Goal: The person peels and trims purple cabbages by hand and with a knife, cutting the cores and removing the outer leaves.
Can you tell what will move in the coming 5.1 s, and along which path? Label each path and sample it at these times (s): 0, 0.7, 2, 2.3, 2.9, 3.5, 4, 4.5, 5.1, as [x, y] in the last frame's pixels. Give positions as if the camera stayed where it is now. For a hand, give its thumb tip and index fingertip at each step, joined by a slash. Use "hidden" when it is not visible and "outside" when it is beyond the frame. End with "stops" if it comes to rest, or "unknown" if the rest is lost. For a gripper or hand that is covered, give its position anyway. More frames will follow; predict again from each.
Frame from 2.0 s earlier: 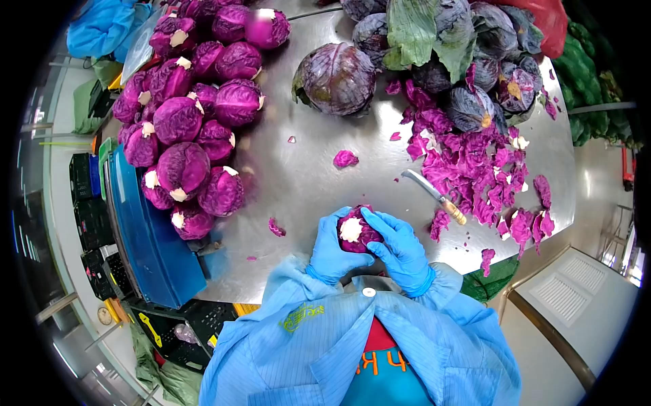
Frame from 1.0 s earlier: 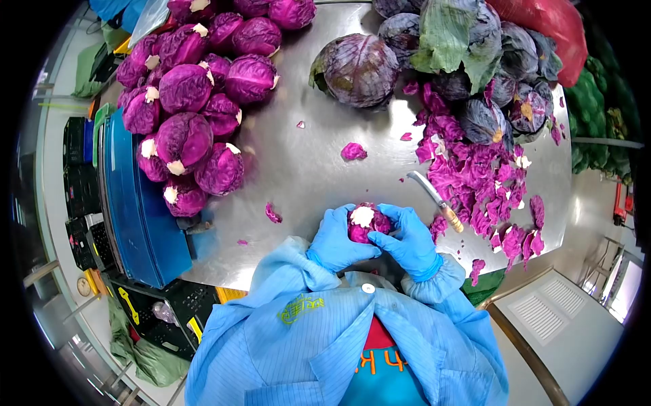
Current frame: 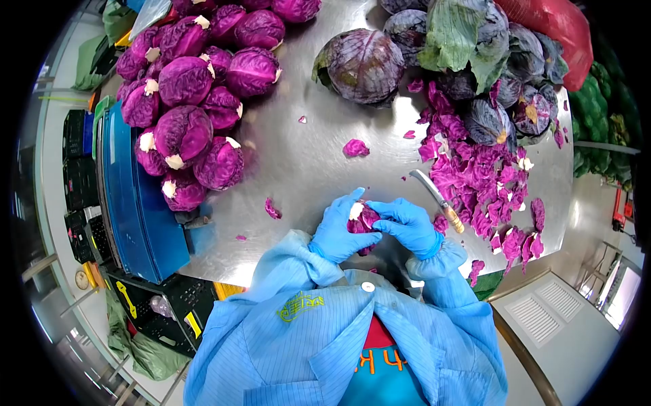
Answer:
small peeled purple cabbage: [363, 223] [355, 220] [316, 234] [317, 233] [311, 231] [327, 227] [351, 221] [347, 263] [352, 284]
left hand: [373, 238]/[358, 194] [366, 225]/[360, 192] [303, 253]/[311, 235] [298, 246]/[304, 236] [284, 227]/[282, 223] [285, 226]/[295, 227] [365, 256]/[333, 197] [367, 287]/[333, 228] [357, 315]/[343, 257]
right hand: [377, 227]/[373, 203] [367, 219]/[359, 191] [317, 260]/[317, 201] [315, 260]/[315, 201] [312, 259]/[313, 199] [327, 249]/[341, 188] [376, 251]/[385, 198] [374, 284]/[377, 268] [442, 282]/[462, 261]

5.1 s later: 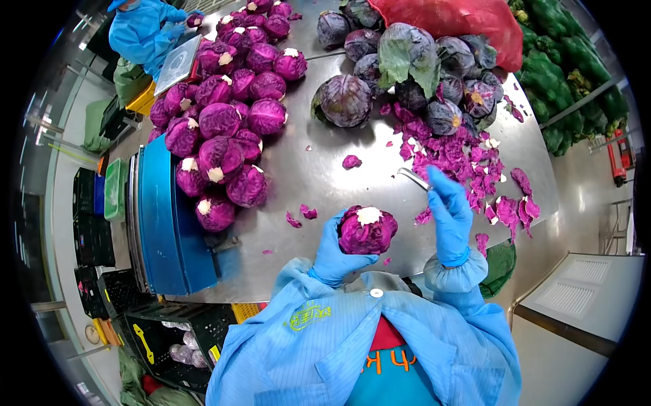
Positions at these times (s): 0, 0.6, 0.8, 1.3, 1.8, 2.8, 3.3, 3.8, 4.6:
small peeled purple cabbage: [366, 230] [364, 241] [369, 232] [374, 215] [369, 225] [286, 204] [354, 205] [391, 209] [392, 212]
curved knife with wooden handle: [419, 183] [419, 183] [419, 183] [419, 183] [419, 183] [320, 237] [467, 186] [443, 198] [396, 220]
left hand: [377, 256]/[355, 213] [348, 243]/[368, 230] [332, 221]/[373, 226] [340, 220]/[360, 242] [346, 208]/[367, 216] [256, 214]/[293, 195] [366, 217]/[334, 191] [401, 229]/[380, 189] [402, 232]/[377, 195]
right hand: [428, 196]/[434, 174] [382, 233]/[371, 201] [388, 209]/[370, 198] [396, 197]/[373, 197] [384, 206]/[370, 193] [314, 226]/[304, 226] [462, 183]/[455, 168] [483, 230]/[487, 224] [405, 227]/[409, 234]

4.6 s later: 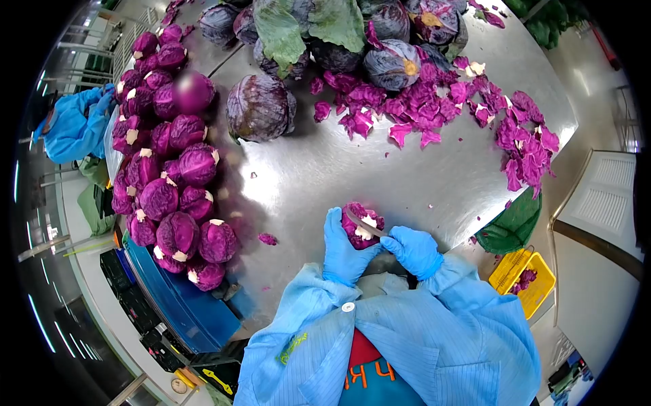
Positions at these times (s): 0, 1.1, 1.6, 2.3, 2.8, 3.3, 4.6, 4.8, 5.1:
small peeled purple cabbage: [362, 225] [372, 221] [357, 230] [360, 225] [360, 223] [361, 229] [334, 246] [331, 246] [332, 264]
curved knife with wooden handle: [372, 228] [399, 176] [364, 238] [360, 226] [362, 207] [352, 200] hidden hidden hidden
left hand: [381, 244]/[338, 210] [390, 238]/[347, 206] [382, 247]/[340, 217] [379, 236]/[345, 212] [379, 237]/[338, 210] [375, 242]/[338, 205] [343, 264]/[312, 227] [339, 260]/[316, 229] [335, 281]/[330, 242]
right hand: [380, 244]/[393, 242] [403, 175]/[404, 198] [371, 250]/[389, 244] [370, 235]/[384, 230] [367, 223]/[382, 228] [364, 229]/[363, 213] [363, 225]/[360, 203] [338, 234]/[336, 220] [360, 219]/[361, 209]

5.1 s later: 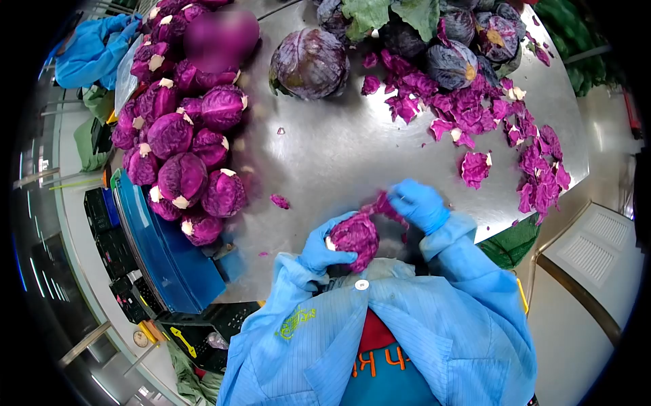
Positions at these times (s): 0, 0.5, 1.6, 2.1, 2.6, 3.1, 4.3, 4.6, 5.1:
small peeled purple cabbage: [353, 240] [364, 233] [364, 226] [367, 227] [366, 224] [369, 203] [362, 201] [331, 199] [357, 208]
curved knife with wooden handle: hidden [381, 201] [359, 212] [387, 217] [490, 131] [398, 205] [517, 191] [397, 223] [389, 218]
left hand: [355, 258]/[354, 217] [361, 248]/[360, 203] [367, 248]/[367, 203] [366, 246]/[366, 202] [364, 244]/[363, 196] [363, 232]/[346, 195] [362, 212]/[361, 184] [306, 209]/[342, 187] [368, 224]/[340, 184]
right hand: [389, 200]/[391, 191] [373, 221]/[366, 199] [373, 236]/[361, 206] [383, 238]/[379, 221] [467, 142]/[470, 128] [383, 215]/[385, 185] [508, 178]/[519, 169] [388, 231]/[380, 217] [431, 197]/[421, 206]

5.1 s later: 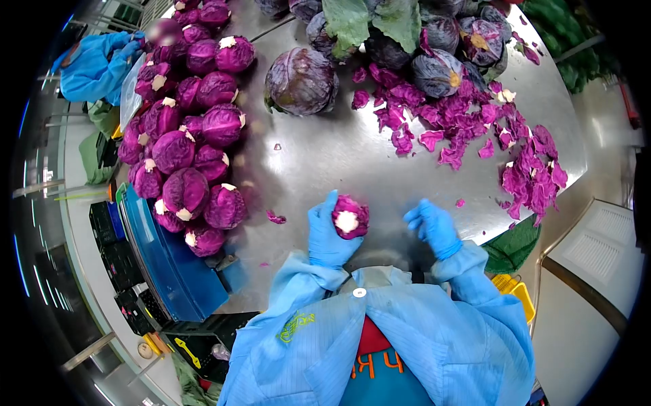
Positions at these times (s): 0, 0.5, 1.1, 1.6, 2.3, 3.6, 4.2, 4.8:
small peeled purple cabbage: [349, 217] [356, 215] [357, 212] [358, 215] [342, 234] [334, 242] stops
curved knife with wooden handle: [380, 226] [371, 221] [361, 210] [380, 192] hidden [346, 189] [349, 212] [375, 213]
torn purple cabbage leaf: hidden hidden hidden hidden [407, 182] [462, 168] stops
left hand: [361, 232]/[331, 195] [372, 228]/[333, 192] [372, 225]/[332, 192] [373, 227]/[336, 192] [356, 246]/[334, 206] [338, 254]/[329, 226] [348, 263]/[332, 213] [342, 270]/[334, 214]
right hand: [421, 205]/[413, 213] [375, 232]/[387, 233] [368, 220]/[379, 218] [367, 213]/[381, 203] [424, 175]/[426, 162] [361, 201]/[363, 191] [358, 240]/[346, 221] [357, 221]/[348, 209]

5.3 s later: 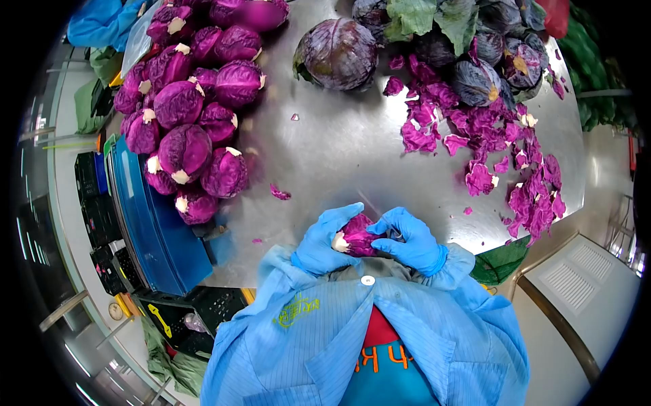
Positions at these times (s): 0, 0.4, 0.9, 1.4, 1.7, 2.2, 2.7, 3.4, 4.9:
small peeled purple cabbage: [357, 235] [366, 236] [359, 219] [364, 233] [372, 247] [370, 265] [363, 269] [364, 264] [359, 237]
curved knife with wooden handle: [384, 219] [374, 231] [369, 199] [382, 204] [390, 207] [385, 233] [373, 234] [381, 230] [390, 208]
left hand: [361, 260]/[359, 209] [363, 260]/[365, 209] [367, 245]/[350, 194] [360, 256]/[356, 206] [369, 277]/[376, 218] [354, 281]/[364, 247] [345, 273]/[342, 271] [346, 283]/[358, 255] [363, 246]/[354, 211]
right hand: [376, 247]/[375, 230] [392, 252]/[397, 236] [378, 229]/[373, 195] [382, 206]/[383, 182] [391, 233]/[368, 211] [378, 256]/[367, 245] [366, 253]/[357, 251] [371, 249]/[361, 247] [376, 214]/[370, 217]

